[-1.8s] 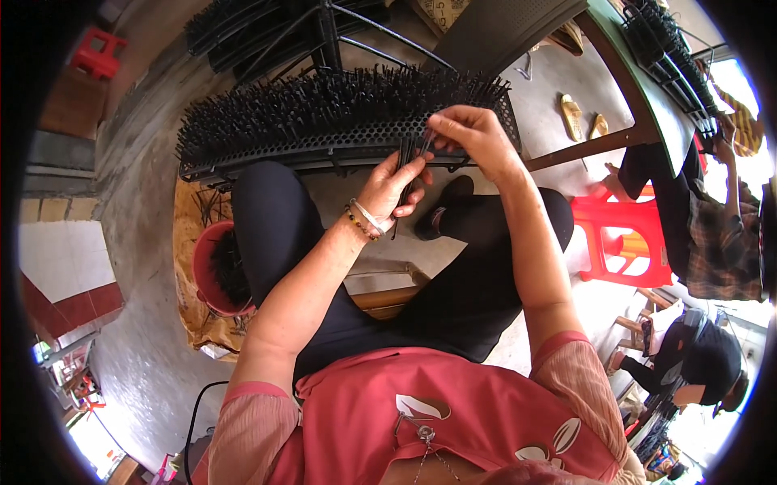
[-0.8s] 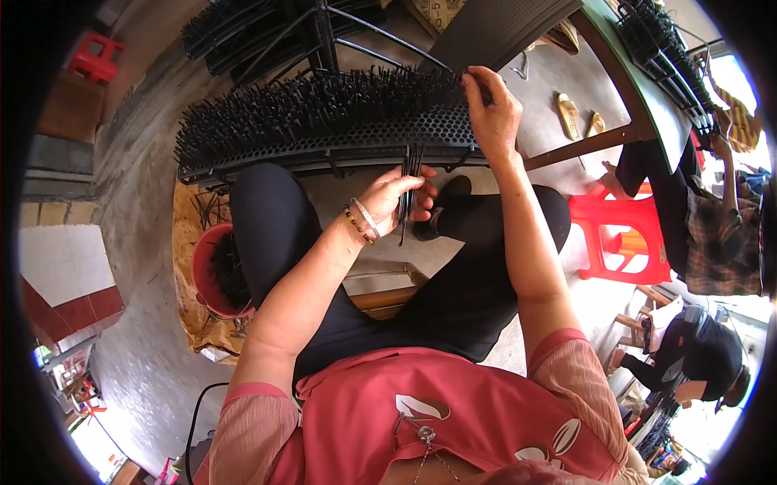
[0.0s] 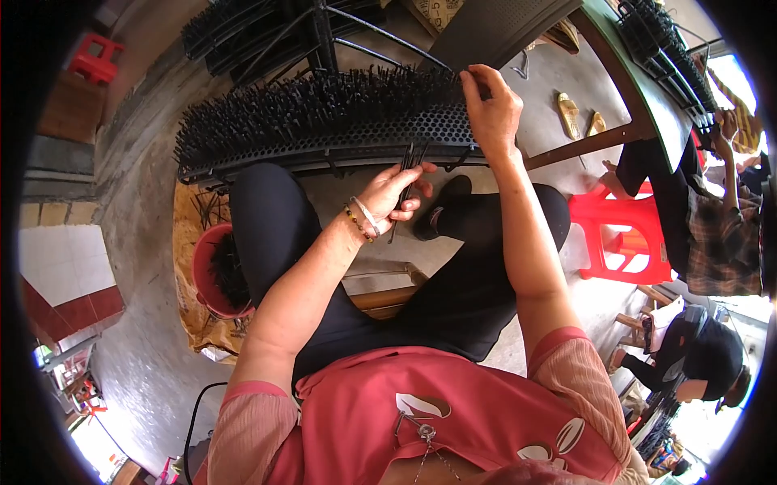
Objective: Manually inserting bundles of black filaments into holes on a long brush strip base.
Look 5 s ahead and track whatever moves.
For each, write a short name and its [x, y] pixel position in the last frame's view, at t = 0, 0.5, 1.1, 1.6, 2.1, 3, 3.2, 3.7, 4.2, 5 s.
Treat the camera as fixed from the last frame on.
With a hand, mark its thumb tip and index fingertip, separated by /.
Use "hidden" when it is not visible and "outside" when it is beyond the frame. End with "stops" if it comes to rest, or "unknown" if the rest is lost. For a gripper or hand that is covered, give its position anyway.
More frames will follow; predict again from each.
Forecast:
right hand: [465, 76]/[473, 69] [453, 88]/[459, 83] [462, 92]/[454, 95] [472, 78]/[471, 78] [462, 85]/[465, 79] [438, 92]/[438, 83] [442, 85]/[445, 78] [437, 92]/[440, 87] [436, 90]/[438, 83] [443, 84]/[443, 77]

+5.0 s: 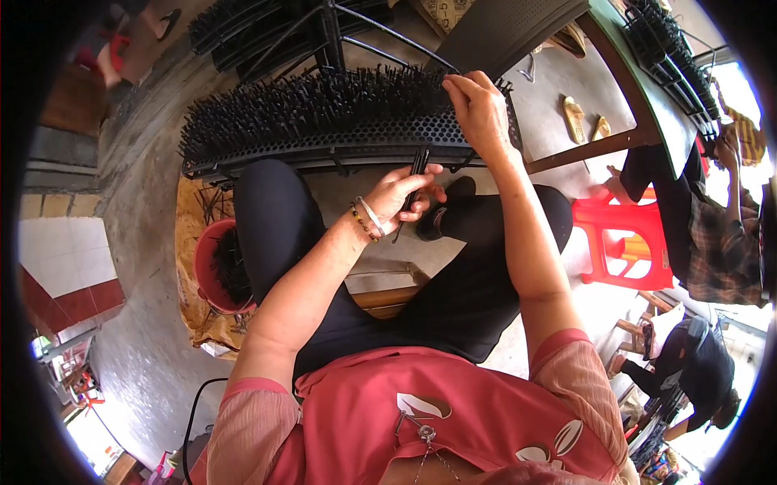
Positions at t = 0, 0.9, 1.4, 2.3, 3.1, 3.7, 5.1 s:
bundle of black filaments: [416, 173] [415, 178] [411, 172] [371, 162] [370, 175] stops
left hand: [429, 175]/[443, 174] [428, 182]/[440, 184] [422, 175]/[437, 181] [373, 173]/[393, 169] [378, 183]/[392, 185] stops
right hand: [450, 84]/[450, 77] [446, 93]/[439, 81] [449, 90]/[452, 78] [394, 104]/[387, 110] [384, 87]/[387, 79] [374, 99]/[374, 85] [370, 107]/[364, 96]

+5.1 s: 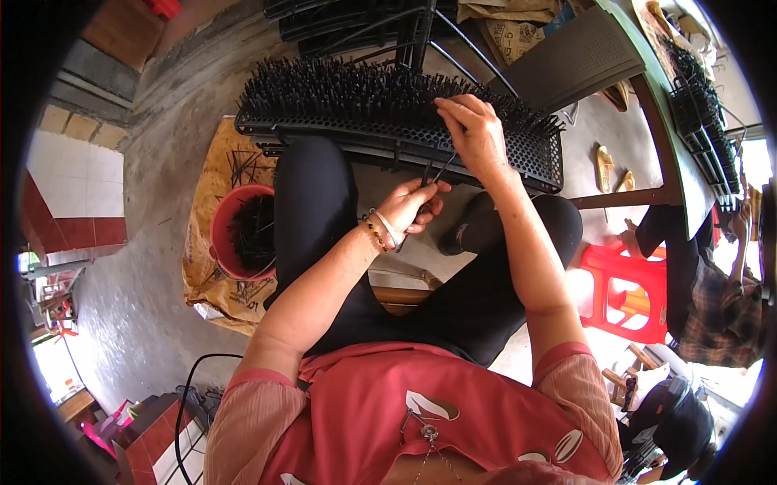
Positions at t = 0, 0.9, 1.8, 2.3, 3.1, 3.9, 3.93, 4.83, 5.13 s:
right hand: [444, 113]/[442, 101] [453, 112]/[443, 93] [497, 99]/[492, 93] [467, 104]/[468, 94] [460, 115]/[454, 100] [456, 118]/[454, 103] [456, 118]/[454, 103] [458, 119]/[459, 109] [458, 112]/[460, 99]

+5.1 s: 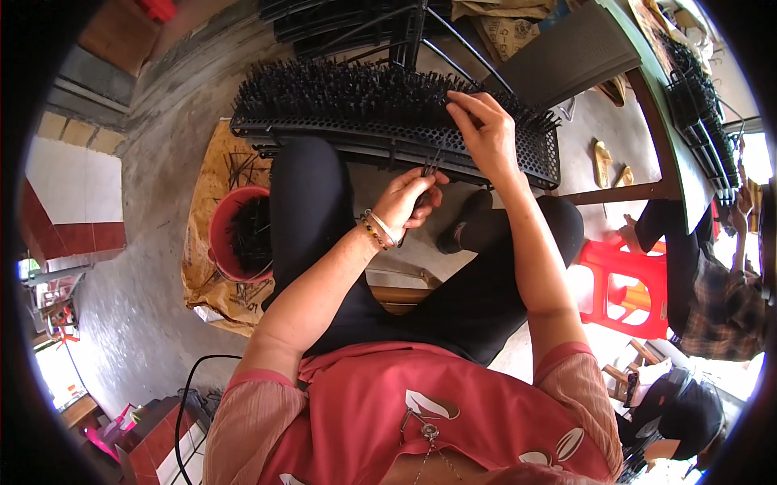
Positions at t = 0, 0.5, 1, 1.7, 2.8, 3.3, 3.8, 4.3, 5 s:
bundle of black filaments: [429, 170] [428, 171] [427, 160] [421, 196] [411, 192] [399, 156] [399, 166] [405, 174] [406, 174]
left hand: [430, 177]/[443, 183] [429, 178]/[442, 182] [426, 168]/[442, 172] [424, 184]/[439, 190] [419, 179]/[432, 181] [403, 158]/[423, 153] [404, 163]/[421, 164] [420, 180]/[430, 176] unknown
right hand: [452, 108]/[454, 96] [451, 119]/[448, 108] [435, 140]/[433, 139] [399, 99]/[407, 73] [379, 110]/[376, 99] [411, 118]/[416, 115] [417, 83]/[415, 82] [402, 88]/[405, 81] [386, 101]/[386, 87]

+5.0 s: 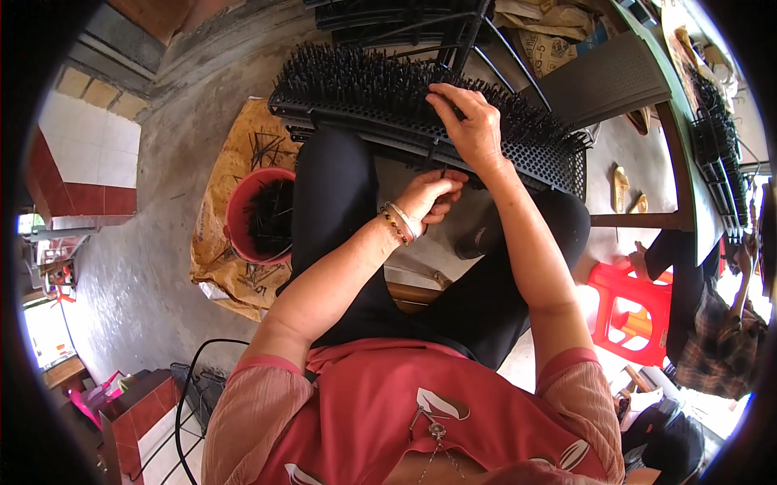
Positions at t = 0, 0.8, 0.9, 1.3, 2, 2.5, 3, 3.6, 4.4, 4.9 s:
bundle of black filaments: [442, 175] [442, 176] [443, 176] [443, 177] [443, 191] [442, 191] [441, 188] [463, 114] hidden hidden
right hand: [434, 102]/[436, 87] [431, 104]/[434, 93] [432, 103]/[436, 94] [430, 103]/[433, 92] [436, 109]/[434, 98] [443, 109]/[435, 95] [446, 112]/[445, 100] [476, 98]/[476, 90] [452, 106]/[452, 97] [459, 109]/[455, 97]

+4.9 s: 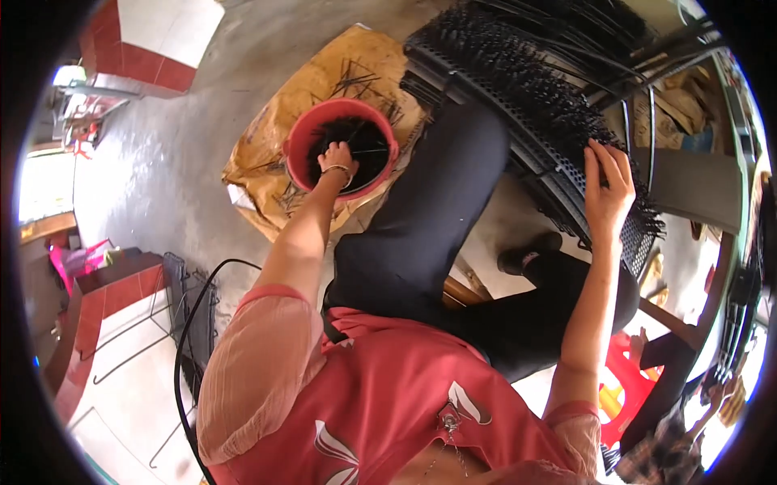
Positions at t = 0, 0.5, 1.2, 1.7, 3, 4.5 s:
left hand: [353, 165]/[344, 149] [360, 168]/[354, 140] [380, 166]/[382, 137] [382, 163]/[383, 141] [374, 153]/[384, 144] [363, 163]/[362, 132]

